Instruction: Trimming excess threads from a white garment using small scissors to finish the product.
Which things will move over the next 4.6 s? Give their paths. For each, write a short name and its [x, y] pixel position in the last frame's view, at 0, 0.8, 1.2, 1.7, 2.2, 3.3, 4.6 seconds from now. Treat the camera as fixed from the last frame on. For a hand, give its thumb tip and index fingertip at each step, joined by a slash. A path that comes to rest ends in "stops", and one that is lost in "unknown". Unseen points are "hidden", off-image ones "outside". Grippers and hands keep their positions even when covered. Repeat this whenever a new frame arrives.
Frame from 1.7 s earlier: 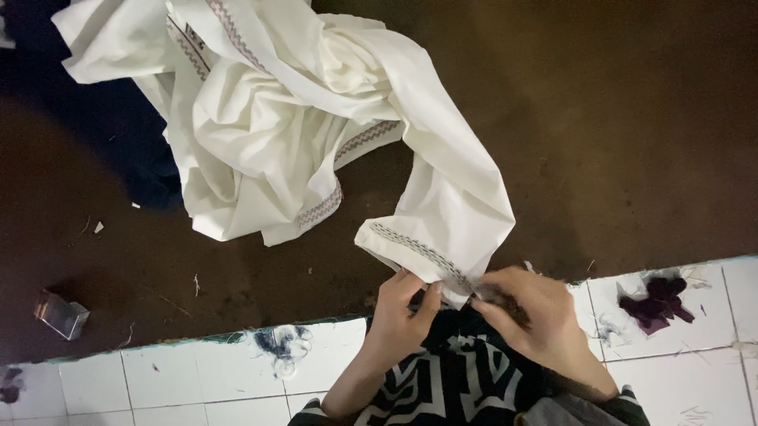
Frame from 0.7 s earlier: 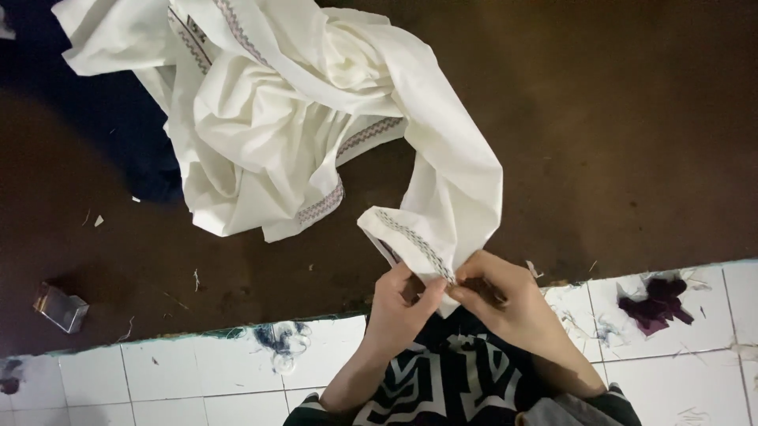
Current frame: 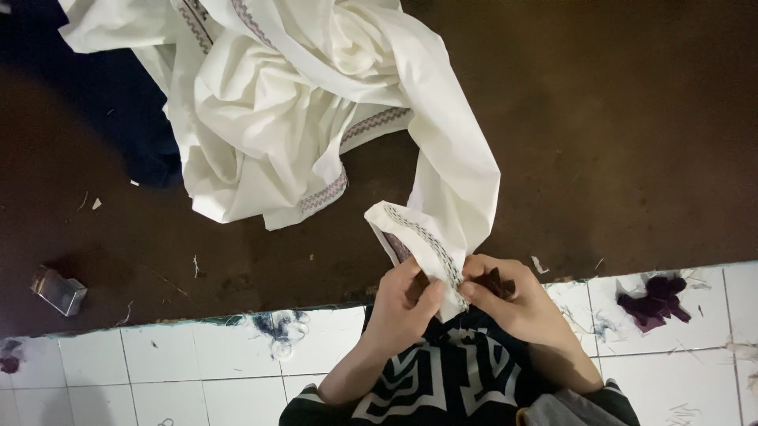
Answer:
small thread snips: [495, 283] [516, 302] [506, 290] [506, 264] [511, 263] [540, 259] [474, 292]
left hand: [442, 280]/[448, 280] [425, 277]/[419, 227] [428, 259]/[434, 251] [428, 234]/[425, 238] [452, 258]/[455, 258] [506, 360]/[505, 348] [436, 290]/[439, 294]
right hand: [460, 282]/[470, 300] [479, 289]/[500, 261] [474, 268]/[463, 262] [473, 261]/[458, 270] [476, 262]/[460, 265] [517, 266]/[531, 240] [464, 301]/[469, 289]

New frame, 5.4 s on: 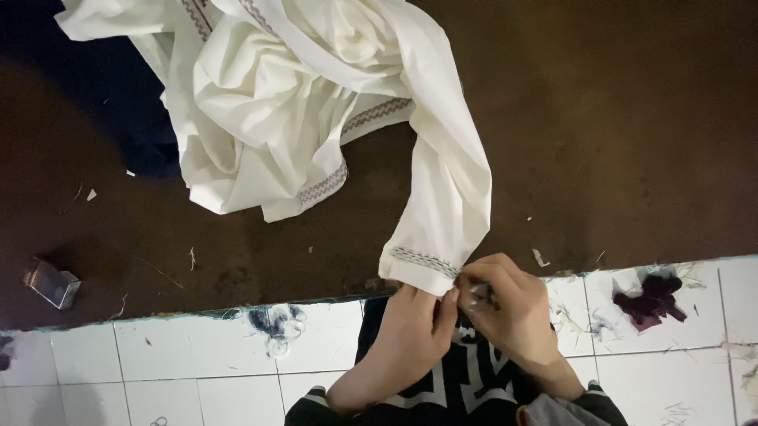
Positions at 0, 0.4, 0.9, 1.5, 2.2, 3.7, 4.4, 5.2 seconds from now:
white garment with zigzag trim: [323, 99] [323, 97] [320, 98] [317, 97] [318, 99] [318, 93] stops
small thread snips: [481, 295] [468, 332] [468, 306] [507, 283] [505, 279] [456, 285] [441, 301] [498, 291]
left hand: [452, 294]/[450, 281] [418, 259]/[412, 282] [418, 266]/[420, 277] [343, 286]/[343, 276] [409, 281]/[409, 284] [387, 267]/[386, 273] [399, 298]/[406, 270] [409, 282]/[421, 265]
right hand: [463, 283]/[466, 274] [467, 334]/[468, 325] [446, 300]/[450, 290] [482, 297]/[487, 263] [475, 289]/[482, 260] [423, 288]/[434, 259] [415, 287]/[414, 278] [474, 298]/[481, 277]

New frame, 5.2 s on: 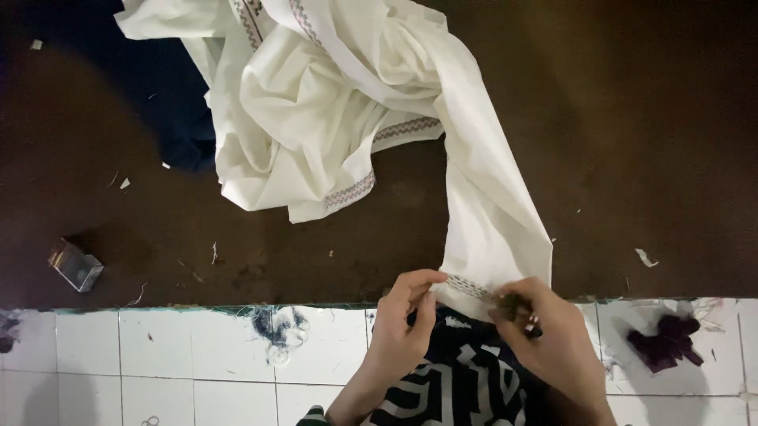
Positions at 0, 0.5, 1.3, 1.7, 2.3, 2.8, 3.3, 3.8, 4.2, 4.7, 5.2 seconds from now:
small thread snips: [519, 312] [485, 308] [555, 317] [599, 271] [601, 241] [556, 296] [534, 272] [490, 287] [491, 283] [655, 304] [532, 296]
left hand: [433, 294]/[445, 278] [444, 299]/[454, 282] [419, 270]/[418, 267] [412, 252]/[414, 248] [466, 263]/[471, 262] [453, 252]/[460, 256] [468, 254]/[468, 253] [463, 258]/[461, 262] [459, 264]/[461, 264] [547, 377]/[556, 350] [446, 288]/[427, 286]
right hand: [493, 317]/[502, 297] [473, 324]/[480, 302] [538, 297]/[533, 291] [563, 253]/[552, 260] [568, 227]/[556, 238] [529, 291]/[531, 266] [515, 277]/[518, 256] [491, 313]/[495, 283] [500, 301]/[506, 295] [634, 294]/[654, 267] [515, 296]/[521, 267]

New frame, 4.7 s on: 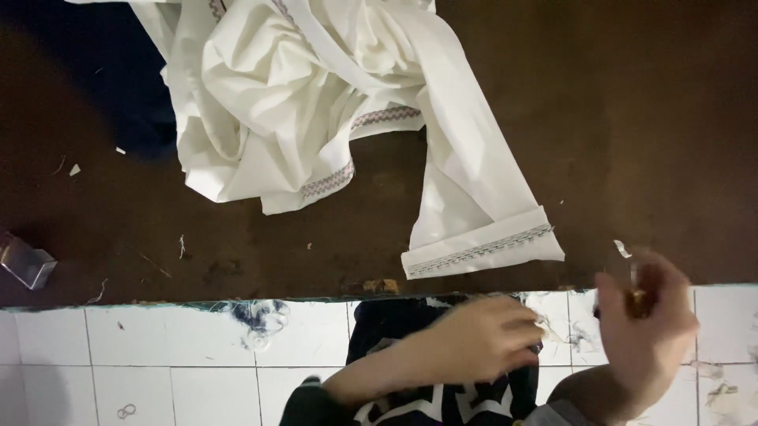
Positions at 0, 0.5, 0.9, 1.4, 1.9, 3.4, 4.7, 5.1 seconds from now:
white garment with zigzag trim: [334, 88] [336, 88] [339, 88] [337, 83] [335, 75] [322, 58] [318, 66] [321, 73]
small thread snips: [637, 291] [519, 284] [480, 264] [454, 292] [564, 239] [527, 240] [508, 238] [472, 226]
left hand: [532, 364]/[541, 337] [432, 276]/[413, 274] [410, 282]/[408, 280] [371, 296]/[377, 293] [405, 321]/[416, 289] [445, 236]/[447, 236] [368, 219]/[361, 228] [342, 194]/[344, 197]
right hand: [618, 281]/[638, 255] [502, 284]/[508, 254] [475, 274]/[481, 243] [460, 304]/[471, 295] [548, 229]/[550, 219] [517, 248]/[525, 221] [494, 247]/[519, 229] [460, 239]/[477, 211]

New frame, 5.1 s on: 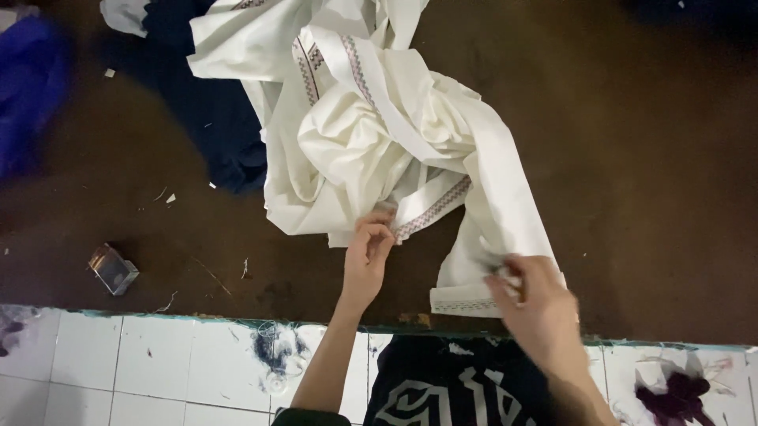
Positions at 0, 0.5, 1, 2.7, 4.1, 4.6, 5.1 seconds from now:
white garment with zigzag trim: [377, 140] [377, 140] [375, 140] [418, 138] [452, 155] [465, 158] [497, 150]
small thread snips: [502, 272] [416, 256] [412, 259] hidden [731, 151] [626, 228] [496, 324]
left hand: [391, 235]/[392, 238] [394, 239]/[395, 243] [393, 241]/[393, 246] [566, 376]/[570, 361] [291, 227]/[296, 233] [344, 267]/[349, 265] [434, 255]/[445, 266]
right hand: [492, 283]/[507, 259] [416, 271]/[425, 255] [416, 272]/[422, 258] [667, 75]/[676, 47] [701, 138]/[718, 101] [632, 186]/[629, 179] [483, 335]/[487, 322]

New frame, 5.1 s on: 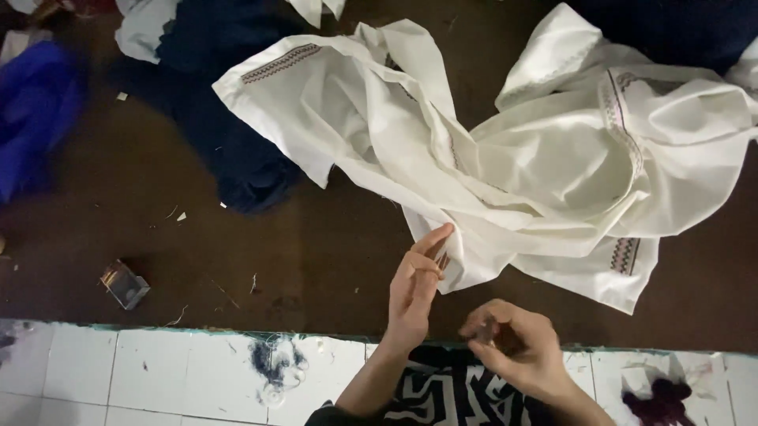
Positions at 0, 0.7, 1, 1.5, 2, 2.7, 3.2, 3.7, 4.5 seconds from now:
small thread snips: [486, 331] [486, 284] [492, 278] [500, 262] [507, 261] [503, 253] [466, 266] [461, 266] [459, 277]
left hand: [431, 271]/[440, 280] [431, 264]/[437, 278] [420, 259]/[421, 273] [465, 269]/[453, 254] [439, 259]/[445, 262] [436, 255]/[442, 263] [440, 264]/[444, 272] [436, 267]/[439, 276] [387, 226]/[384, 222]
right hand: [475, 341]/[478, 329] [466, 287]/[480, 268] [465, 272]/[466, 264] [478, 268]/[474, 268] [484, 260]/[481, 258] [484, 258]/[497, 246] [466, 267]/[475, 267] [463, 267]/[468, 265] [446, 280]/[449, 261]

